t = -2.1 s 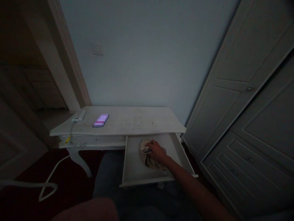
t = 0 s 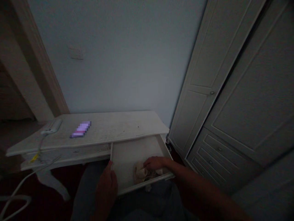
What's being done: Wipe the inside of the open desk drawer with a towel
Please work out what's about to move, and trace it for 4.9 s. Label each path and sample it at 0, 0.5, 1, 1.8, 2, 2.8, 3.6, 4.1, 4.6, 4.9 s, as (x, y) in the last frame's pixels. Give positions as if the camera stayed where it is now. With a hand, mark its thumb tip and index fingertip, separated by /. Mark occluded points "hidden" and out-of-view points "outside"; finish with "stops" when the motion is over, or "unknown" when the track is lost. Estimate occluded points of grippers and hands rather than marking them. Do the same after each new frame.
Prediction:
beige patterned towel: (147, 172) (138, 177) (133, 157) (149, 156) (134, 154) (149, 165) (128, 166) (152, 162) (126, 159) (130, 175)
right hand: (145, 172)/(143, 175) (132, 182)/(134, 178) (125, 153)/(125, 149) (146, 147)/(147, 143) (127, 153)/(128, 146) (146, 166)/(144, 165) (117, 174)/(117, 167) (151, 160)/(148, 158) (118, 161)/(119, 152) (120, 187)/(121, 182)

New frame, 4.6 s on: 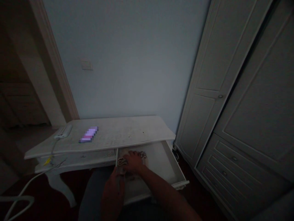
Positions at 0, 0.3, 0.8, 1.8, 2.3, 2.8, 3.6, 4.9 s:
beige patterned towel: (131, 165) (135, 182) (153, 164) (135, 176) (134, 174) (132, 164) (129, 169) (142, 177)
right hand: (123, 167)/(125, 157) (125, 195)/(126, 189) (155, 162)/(152, 157) (129, 178)/(128, 167) (129, 177)/(128, 167) (132, 176)/(130, 167) (122, 174)/(122, 162) (139, 185)/(135, 183)

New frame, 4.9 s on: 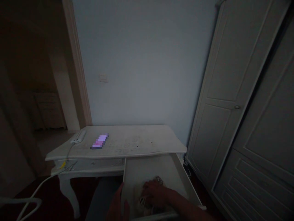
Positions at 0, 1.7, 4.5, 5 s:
beige patterned towel: (149, 194) (142, 211) (153, 169) (155, 193)
left hand: (123, 199)/(123, 186) (122, 198)/(123, 186) (133, 195)/(135, 198) unknown
right hand: (146, 204)/(142, 201) outside/(130, 212) (142, 170)/(143, 161) (153, 205)/(147, 187)

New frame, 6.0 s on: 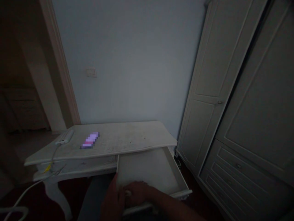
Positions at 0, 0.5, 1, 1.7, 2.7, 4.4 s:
beige patterned towel: (131, 195) (130, 194) (132, 193) (131, 193) (132, 194) (182, 168)
right hand: (124, 206)/(121, 196) (125, 207)/(121, 200) (123, 207)/(123, 201) (124, 207)/(123, 200) (126, 206)/(126, 201) (178, 159)/(174, 153)

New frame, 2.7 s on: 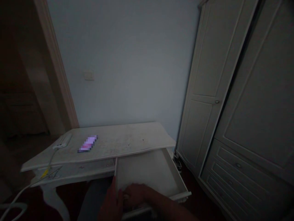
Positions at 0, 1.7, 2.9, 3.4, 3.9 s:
beige patterned towel: (130, 198) (181, 170) (138, 180) (144, 166) (146, 189)
right hand: (124, 211)/(124, 206) (177, 161)/(172, 154) (131, 194)/(126, 177) (135, 166)/(138, 157) (147, 194)/(140, 182)

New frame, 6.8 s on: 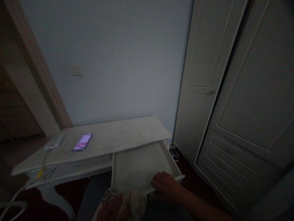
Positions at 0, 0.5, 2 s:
beige patterned towel: hidden (128, 200) (142, 196)
right hand: (155, 200)/(153, 185) (168, 181)/(172, 180) (167, 183)/(172, 181)

